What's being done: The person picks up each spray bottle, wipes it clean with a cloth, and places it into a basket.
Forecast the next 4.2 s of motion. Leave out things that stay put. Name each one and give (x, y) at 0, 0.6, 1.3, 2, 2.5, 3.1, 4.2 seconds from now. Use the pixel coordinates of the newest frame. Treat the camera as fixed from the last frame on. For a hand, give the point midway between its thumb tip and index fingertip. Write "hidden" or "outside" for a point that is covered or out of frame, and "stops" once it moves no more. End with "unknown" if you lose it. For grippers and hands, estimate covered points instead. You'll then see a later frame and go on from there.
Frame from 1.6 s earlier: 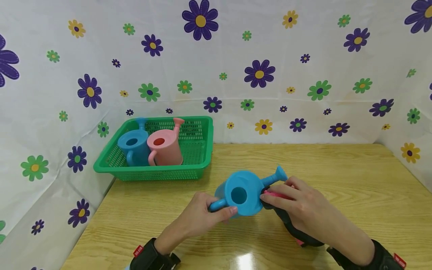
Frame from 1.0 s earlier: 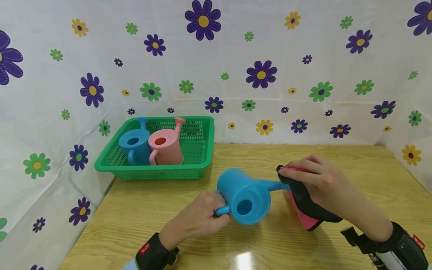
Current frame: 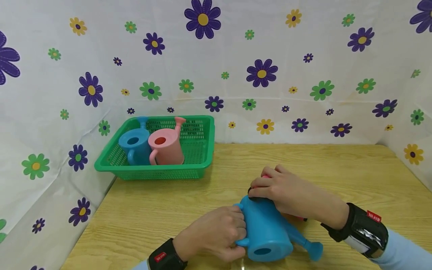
blue plastic watering can: (266, 228) (264, 225) (250, 210) (248, 208) (254, 213) (262, 222) (264, 224)
pink and black cloth: (282, 201) (272, 199) (272, 196) (270, 197) (267, 203) (282, 207) (287, 206)
left hand: (230, 237) (230, 235) (223, 224) (223, 224) (224, 228) (227, 236) (230, 237)
right hand: (248, 192) (249, 205) (253, 224) (253, 220) (249, 212) (253, 198) (260, 190)

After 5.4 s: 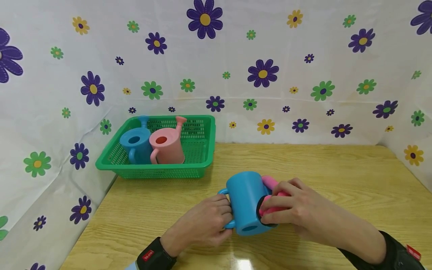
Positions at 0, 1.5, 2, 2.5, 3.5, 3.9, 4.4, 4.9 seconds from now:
blue plastic watering can: (249, 202) (261, 217) (260, 216) (255, 212) (250, 211) (246, 206) (250, 206) (255, 211)
pink and black cloth: (271, 200) (292, 201) (293, 201) (286, 199) (289, 200) (300, 206) (303, 207) (295, 207)
left hand: (220, 221) (227, 235) (226, 233) (224, 230) (219, 228) (215, 223) (218, 225) (223, 230)
right hand: (262, 219) (266, 190) (268, 189) (267, 198) (276, 205) (281, 210) (277, 214) (271, 205)

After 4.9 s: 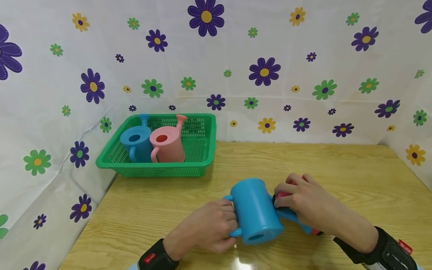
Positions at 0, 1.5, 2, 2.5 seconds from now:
blue plastic watering can: (256, 211) (239, 187) (185, 129) (198, 137)
pink and black cloth: (296, 207) (322, 210) stops
left hand: (223, 229) (213, 207) (174, 149) (187, 147)
right hand: (271, 205) (305, 196) stops

